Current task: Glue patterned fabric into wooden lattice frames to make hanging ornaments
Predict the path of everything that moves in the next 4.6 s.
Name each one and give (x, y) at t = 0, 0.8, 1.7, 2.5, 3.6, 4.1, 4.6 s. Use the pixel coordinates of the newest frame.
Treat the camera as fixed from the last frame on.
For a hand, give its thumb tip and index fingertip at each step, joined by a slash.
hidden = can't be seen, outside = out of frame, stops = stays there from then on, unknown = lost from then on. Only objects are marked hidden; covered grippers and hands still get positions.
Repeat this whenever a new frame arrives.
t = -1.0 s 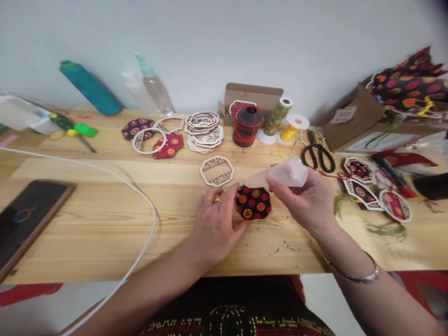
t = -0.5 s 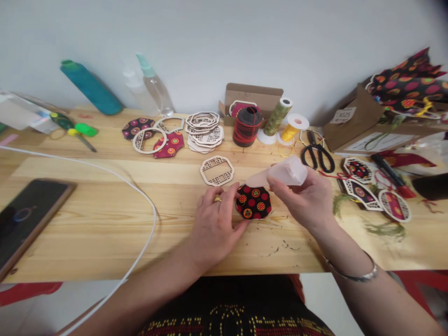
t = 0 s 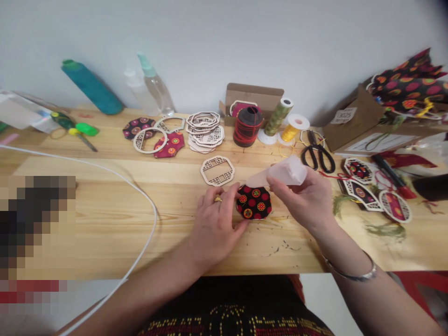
translucent white glue bottle: (281, 174) (289, 171) (278, 192) (293, 192) (299, 184) (303, 186) (308, 187)
left hand: (246, 216)/(239, 183) (245, 215)/(237, 181) (228, 218)/(233, 177) (227, 214)/(236, 178) (251, 226)/(252, 216) stops
right hand: (269, 179)/(273, 174) (284, 171)/(287, 170) (268, 196)/(271, 190) (295, 189)/(292, 187) (289, 186)/(292, 181) (292, 188)/(298, 181) (297, 190)/(303, 183)

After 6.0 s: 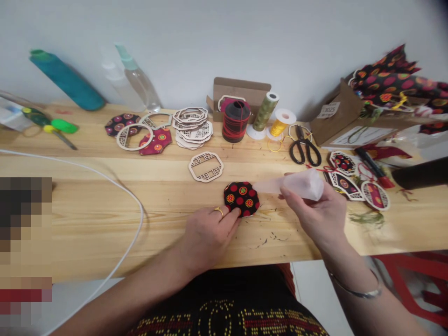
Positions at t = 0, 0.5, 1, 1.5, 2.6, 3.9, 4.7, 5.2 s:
translucent white glue bottle: (294, 185) (292, 182) (303, 199) (305, 198) (278, 216) (292, 213) (296, 213) (304, 206)
left hand: (239, 218)/(240, 212) (240, 217)/(240, 210) (240, 217)/(239, 210) (240, 217)/(239, 211) (227, 214)/(230, 211) (225, 216)/(231, 210) (230, 222)/(236, 219) (230, 223)/(236, 219)
right hand: (282, 190)/(289, 183) (280, 186)/(285, 181) (290, 203)/(296, 202) (293, 202)/(299, 199) (266, 220)/(271, 219) (281, 217)/(283, 206) (285, 216)/(289, 209) (291, 210)/(295, 203)

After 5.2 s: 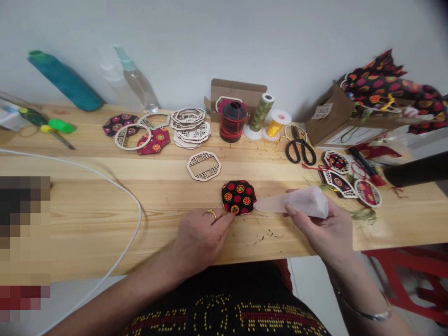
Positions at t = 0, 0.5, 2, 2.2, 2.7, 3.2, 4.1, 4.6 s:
translucent white glue bottle: (297, 202) (332, 169) (282, 132) (271, 129) (261, 128) stops
octagonal wooden lattice frame: (203, 166) (203, 166) (203, 166) (203, 166) (205, 168) (238, 185) (248, 191) (247, 206)
left hand: (227, 221)/(233, 217) (226, 220)/(233, 217) (219, 210)/(228, 200) (211, 188)/(212, 169) (209, 176)/(192, 147) (238, 202)/(223, 154) (227, 182)/(234, 181) (232, 196)/(230, 200)
right hand: (286, 207)/(290, 200) (340, 167)/(337, 165) (272, 141)/(273, 132) (257, 138)/(262, 128) (248, 138)/(254, 131) (260, 168)/(259, 175) (259, 176)/(259, 178) (261, 230)/(247, 178)

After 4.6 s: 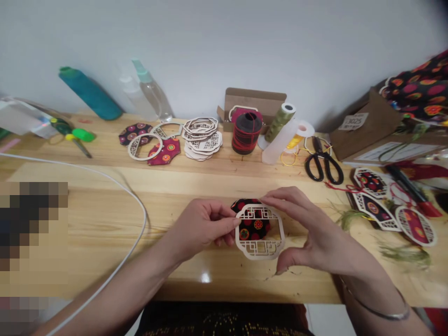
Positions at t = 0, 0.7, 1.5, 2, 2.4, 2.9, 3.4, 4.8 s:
octagonal wooden lattice frame: (260, 231) (254, 219) (248, 219) (250, 219) (249, 220) (250, 220) stops
left hand: (242, 221)/(240, 225) (212, 183)/(213, 179) (230, 200)/(228, 192) (230, 201)/(228, 192) (236, 206)/(233, 193) (237, 212)/(236, 195) (247, 235)/(242, 192) (249, 238)/(251, 200)
right hand: (275, 269)/(261, 202) (264, 239)/(258, 194) (259, 237)/(250, 195) (261, 236)/(253, 194) (260, 236)/(251, 196) (259, 239)/(251, 197) (272, 235)/(266, 187) (266, 236)/(259, 191)

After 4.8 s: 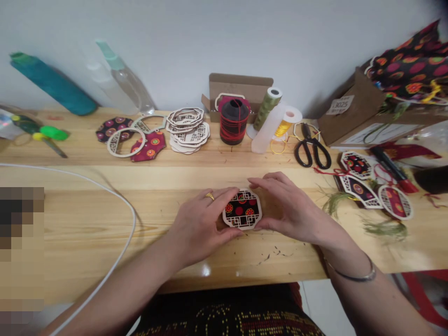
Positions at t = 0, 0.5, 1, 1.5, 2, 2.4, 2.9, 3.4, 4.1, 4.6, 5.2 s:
left hand: (241, 227)/(240, 190) (241, 228)/(240, 188) (240, 226)/(239, 189) (241, 226)/(238, 190) (239, 226)/(238, 190) (239, 226)/(238, 189) (238, 225)/(237, 188) (237, 225)/(237, 187) (222, 196)/(221, 177) (208, 189)/(216, 174) (210, 192)/(216, 174)
right hand: (256, 225)/(248, 181) (255, 224)/(247, 180) (255, 223)/(246, 182) (254, 221)/(244, 183) (254, 222)/(245, 181) (253, 223)/(246, 177) (274, 180)/(270, 167) (286, 169)/(280, 162) (280, 175)/(279, 169) (252, 212)/(251, 171) (249, 224)/(229, 183)

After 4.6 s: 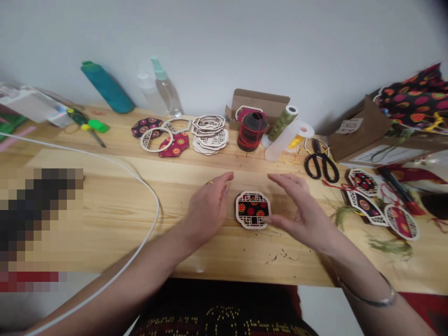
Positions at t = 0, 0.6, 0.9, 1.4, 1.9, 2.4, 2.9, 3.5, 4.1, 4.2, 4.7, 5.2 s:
black patterned octagonal fabric piece: (252, 210) (253, 210) (252, 211) (253, 213) (254, 211) (265, 191) (261, 193) (262, 196) (263, 198) (263, 199) (259, 205) (258, 203)
octagonal wooden lattice frame: (253, 210) (252, 210) (252, 211) (253, 213) (254, 211) (266, 188) (262, 190) (263, 193) (264, 196) (263, 198) (259, 203) (259, 202)
left hand: (226, 187)/(233, 175) (228, 189)/(233, 174) (228, 190)/(232, 175) (242, 202)/(241, 181) (244, 204)/(241, 181) (252, 187)/(254, 163) (247, 189)/(251, 169) (251, 191)/(262, 183) (255, 192)/(265, 185) (255, 189)/(264, 185) (258, 190)/(268, 188) (258, 189)/(265, 189)
right hand: (264, 212)/(267, 175) (260, 223)/(245, 184) (259, 223)/(242, 182) (261, 226)/(252, 177) (257, 231)/(257, 177) (279, 184)/(276, 175) (276, 186)/(276, 183) (279, 187)/(280, 187) (276, 186)/(278, 188) (275, 186)/(277, 189) (269, 192)/(273, 194) (268, 192)/(269, 189)

